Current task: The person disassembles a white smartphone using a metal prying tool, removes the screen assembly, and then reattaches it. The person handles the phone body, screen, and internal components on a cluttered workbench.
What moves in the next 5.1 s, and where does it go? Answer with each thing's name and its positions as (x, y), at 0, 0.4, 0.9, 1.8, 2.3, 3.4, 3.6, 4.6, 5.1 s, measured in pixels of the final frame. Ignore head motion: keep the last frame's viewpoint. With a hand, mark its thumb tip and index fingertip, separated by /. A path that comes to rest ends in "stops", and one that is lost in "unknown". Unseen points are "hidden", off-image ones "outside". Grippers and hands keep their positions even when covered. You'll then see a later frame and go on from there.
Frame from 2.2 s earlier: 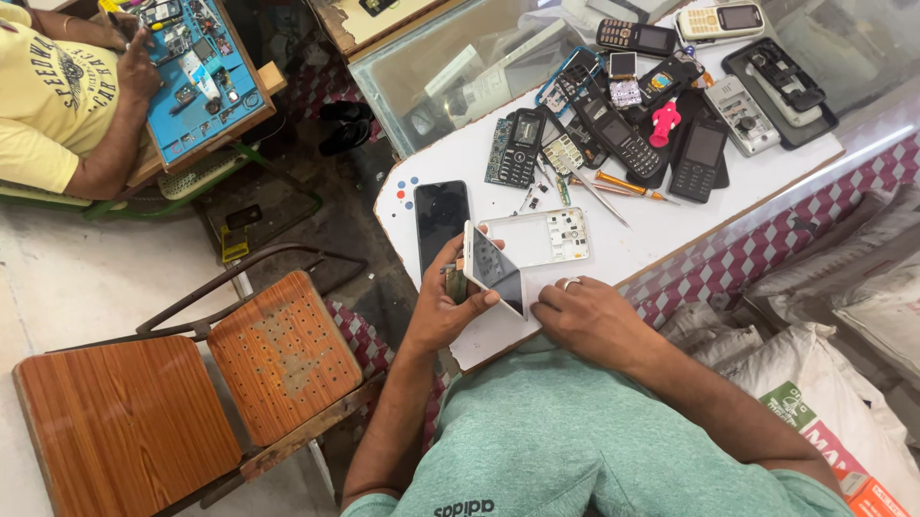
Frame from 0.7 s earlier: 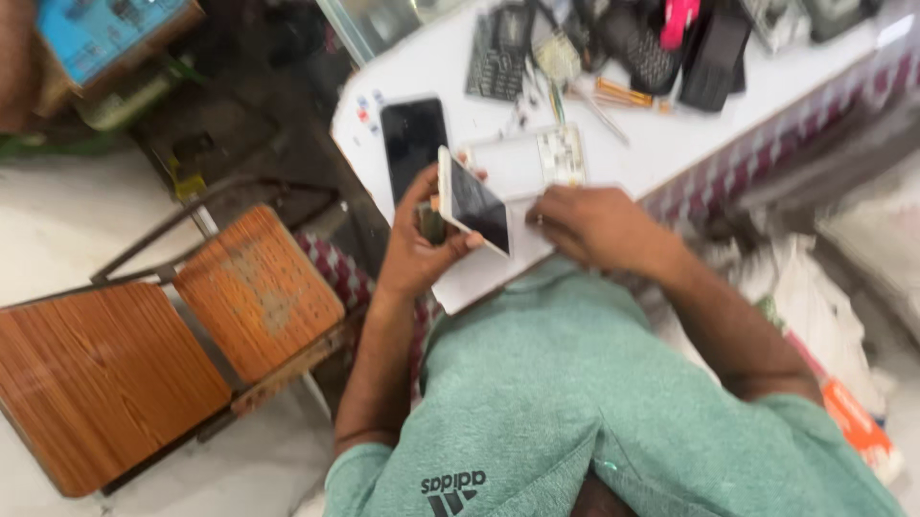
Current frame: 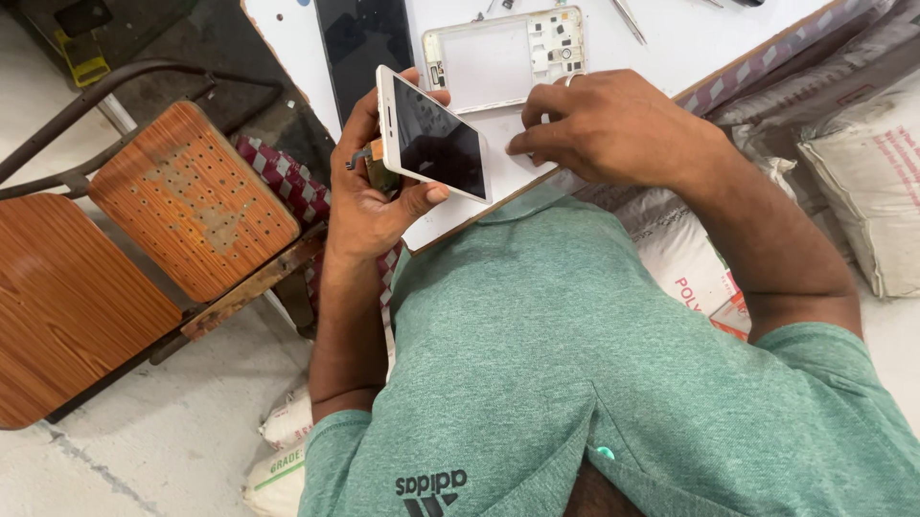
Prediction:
white smartphone screen assembly: (434, 138) (434, 135) (448, 133) (474, 142) (474, 146) (484, 147) (486, 146) (443, 161) (433, 157)
white smartphone body frame: (431, 139) (431, 137) (445, 134) (471, 143) (470, 147) (481, 148) (482, 148) (443, 161) (433, 157)
thin metal prying blade: hidden (530, 153) (542, 132) (570, 100) (578, 104) (565, 126) (564, 124) (574, 125) (568, 135)
small green circuit board: (379, 168) (381, 167) (384, 156) (407, 159) (411, 161) (423, 168) (425, 169) hidden hidden
left hand: (450, 197)/(408, 86) (450, 196)/(410, 78) (461, 192)/(418, 79) (481, 189)/(440, 69) (475, 186)/(442, 71) (487, 184)/(448, 73) (485, 182)/(450, 72) (363, 127)/(471, 81) (351, 114)/(462, 74)
right hand: (537, 162)/(516, 147) (541, 162)/(537, 149) (548, 139)/(555, 132) (583, 98)/(573, 85) (581, 111)/(578, 94) (579, 141)/(572, 129) (581, 143)/(572, 129) (582, 131)/(582, 123) (574, 144)/(572, 135)

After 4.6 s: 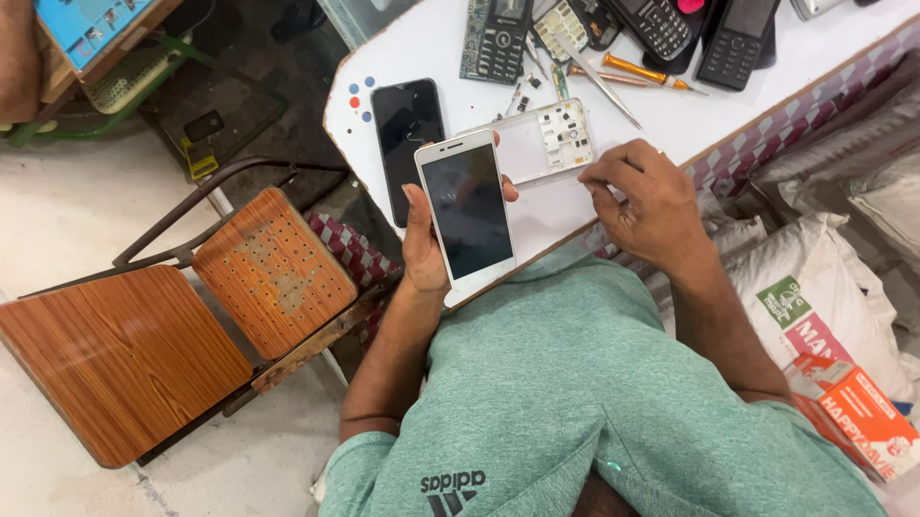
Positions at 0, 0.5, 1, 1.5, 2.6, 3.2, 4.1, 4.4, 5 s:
white smartphone screen assembly: (469, 211) (460, 208) (460, 201) (437, 170) (424, 171) (411, 176) (406, 173) (422, 175) (448, 177)
white smartphone body frame: (469, 211) (460, 208) (460, 201) (437, 170) (424, 171) (411, 176) (406, 175) (423, 177) (449, 180)
thin metal prying blade: (582, 180) (578, 188) (574, 196) (536, 211) (465, 246) (472, 240) (475, 225) (487, 214) (530, 187)
left hand: (404, 186)/(491, 148) (396, 177)/(483, 143) (384, 183)/(477, 128) (362, 176)/(427, 113) (359, 203)/(427, 131) (363, 212)/(419, 132) (366, 212)/(392, 135) (390, 209)/(396, 136) (469, 188)/(425, 141)
right hand: (590, 184)/(589, 177) (584, 195)/(582, 188) (583, 203)/(577, 192) (545, 214)/(540, 202) (479, 252)/(474, 249) (487, 248)/(480, 247) (495, 239)/(477, 229) (502, 226)/(493, 219) (534, 200)/(537, 179)

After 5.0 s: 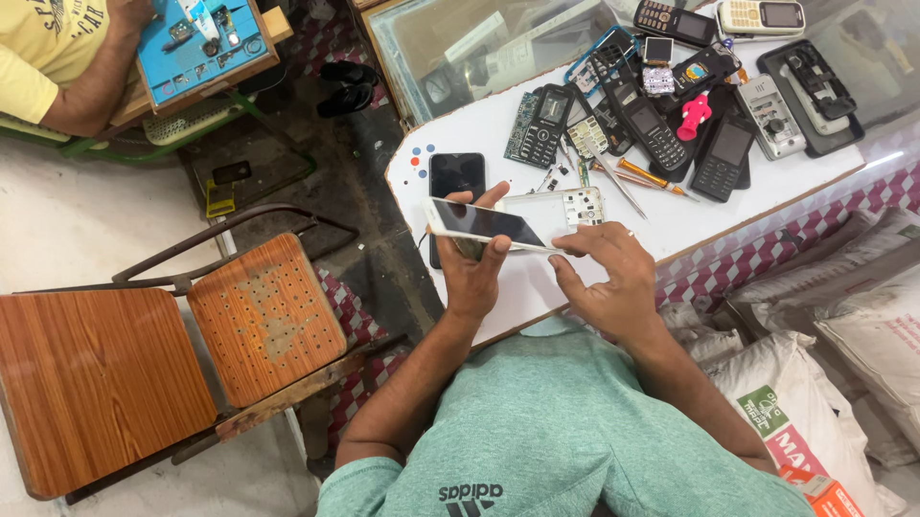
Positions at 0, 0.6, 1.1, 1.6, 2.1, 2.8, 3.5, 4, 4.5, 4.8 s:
white smartphone screen assembly: (486, 227) (509, 250) (578, 256) (561, 291) stops
white smartphone body frame: (486, 230) (509, 250) (578, 256) (561, 291) stops
thin metal prying blade: (553, 247) hidden hidden hidden (591, 236) (586, 251) stops
small green circuit board: (469, 247) (496, 256) (520, 264) (526, 261) (532, 257) (528, 261) (531, 262) (534, 263) (534, 265) hidden
left hand: (504, 237)/(470, 196) (544, 276)/(491, 222) (544, 256)/(540, 216) (574, 257)/(572, 215) (575, 271)/(572, 231) (572, 275)/(568, 232) (572, 280)/(569, 236) (571, 281)/(569, 235) (572, 283)/(580, 229) (569, 284)/(581, 236)
right hand: (555, 259)/(561, 241) (587, 256)/(569, 213) (625, 239)/(642, 197) (590, 267)/(602, 219) (596, 249)/(592, 230) (593, 257)/(597, 254) (592, 248)/(591, 254) (593, 249)/(594, 251) stops

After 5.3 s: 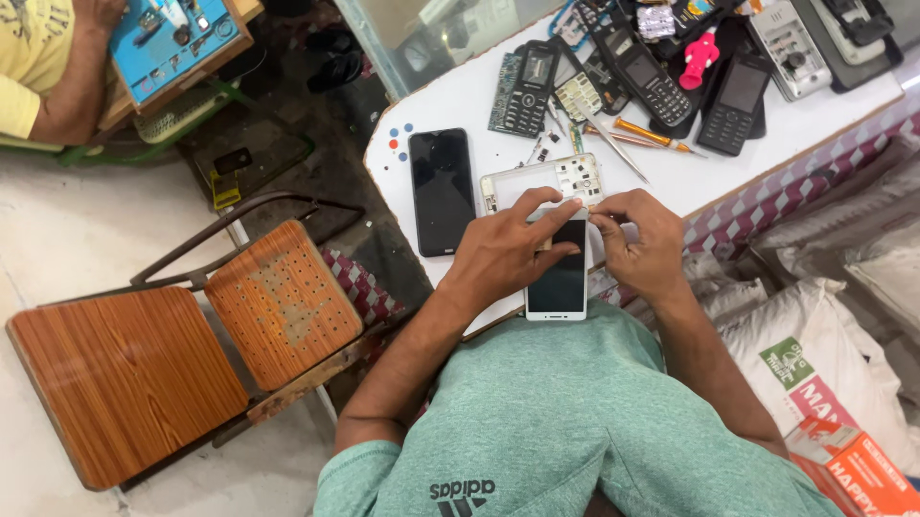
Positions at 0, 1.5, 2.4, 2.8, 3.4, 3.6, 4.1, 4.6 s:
thin metal prying blade: (589, 214) (581, 217) (579, 227) (571, 221) stops
left hand: (575, 256)/(579, 207) (589, 258)/(562, 209) stops
right hand: (597, 214)/(601, 210) (587, 223)/(591, 217) (581, 229)/(586, 223) (578, 225)/(584, 216) (578, 223)/(579, 224) stops

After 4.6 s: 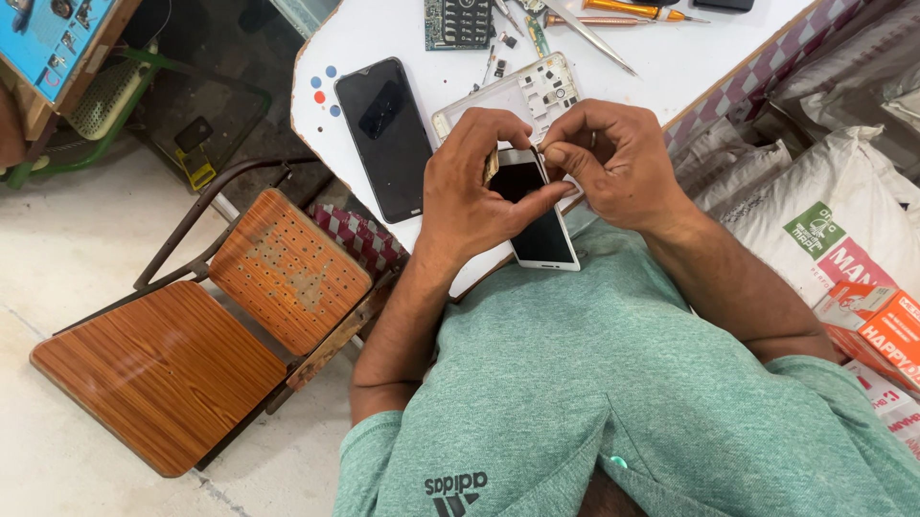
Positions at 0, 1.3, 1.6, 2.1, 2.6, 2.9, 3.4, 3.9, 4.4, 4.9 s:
white smartphone screen assembly: (535, 214) (529, 219) (534, 221) (530, 222) (533, 232) (533, 236) (530, 237) (520, 225) (526, 228) (517, 224)
white smartphone body frame: (538, 214) (532, 219) (536, 221) (533, 222) (537, 232) (536, 236) (533, 237) (529, 222) (535, 226) (525, 222)
thin metal prying blade: (540, 149) (535, 169) (539, 180) (538, 182) (541, 183) (544, 186) (538, 184) (526, 187) (526, 194) (539, 194)
small green circuit board: (492, 164) (481, 160) (484, 169) (493, 174) (503, 169) (502, 170) (499, 167) (474, 168) (473, 174) (455, 170)
left hand: (570, 186)/(526, 143) (546, 189)/(502, 151) (539, 192)/(504, 160) (539, 193)/(508, 161) (551, 193)/(515, 160) (561, 206)/(515, 163) (554, 204)/(509, 164) (538, 199)/(490, 164) (529, 210)/(496, 167) (521, 205)/(484, 164)
right hand: (551, 150)/(550, 151) (544, 171)/(561, 169) (545, 183)/(568, 181) (544, 185)/(565, 188) (546, 192)/(558, 184) (554, 189)/(552, 178) (551, 179)/(544, 176) (531, 177)/(535, 174) (523, 183)/(527, 179) (549, 186)/(561, 181)

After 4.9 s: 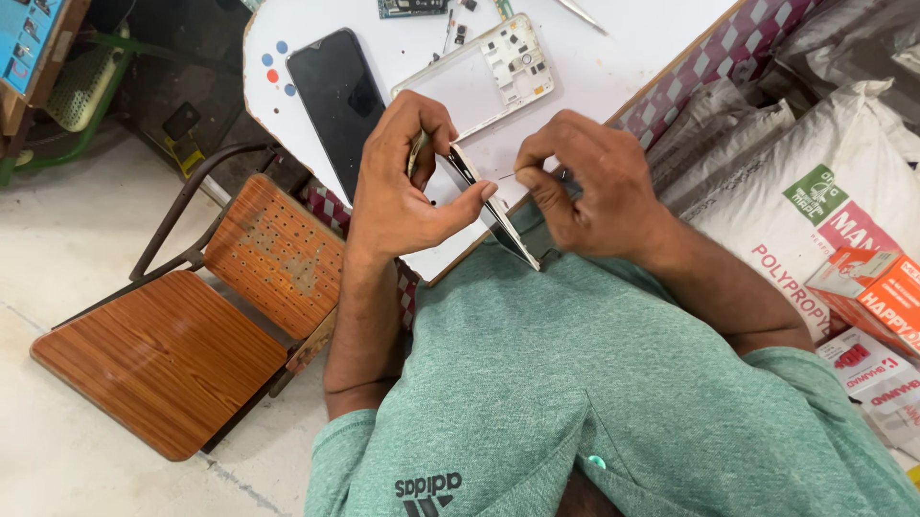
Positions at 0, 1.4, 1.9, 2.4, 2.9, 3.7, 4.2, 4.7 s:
white smartphone screen assembly: (486, 210) (486, 221) (492, 210) (473, 198) (448, 160) (385, 119) (390, 148) (389, 124)
white smartphone body frame: (494, 207) (497, 214) (505, 208) (491, 200) (477, 161) (440, 146) (437, 142) (433, 134)
small green circuit board: (417, 154) (418, 185) (431, 168) (416, 164) (427, 152) hidden hidden hidden
left hand: (489, 189)/(448, 146) (479, 217)/(440, 175) (495, 208)/(462, 161) (475, 188)/(429, 99) (457, 185)/(433, 87) (397, 129)/(429, 102) (399, 139)/(427, 101) (403, 121)/(405, 80)
right hand: (516, 168)/(529, 162) (523, 228)/(516, 186) (504, 256)/(492, 126) (496, 247)/(493, 138) (473, 209)/(489, 91) (454, 150)/(454, 98) (453, 131)/(454, 74) (434, 202)/(458, 73)

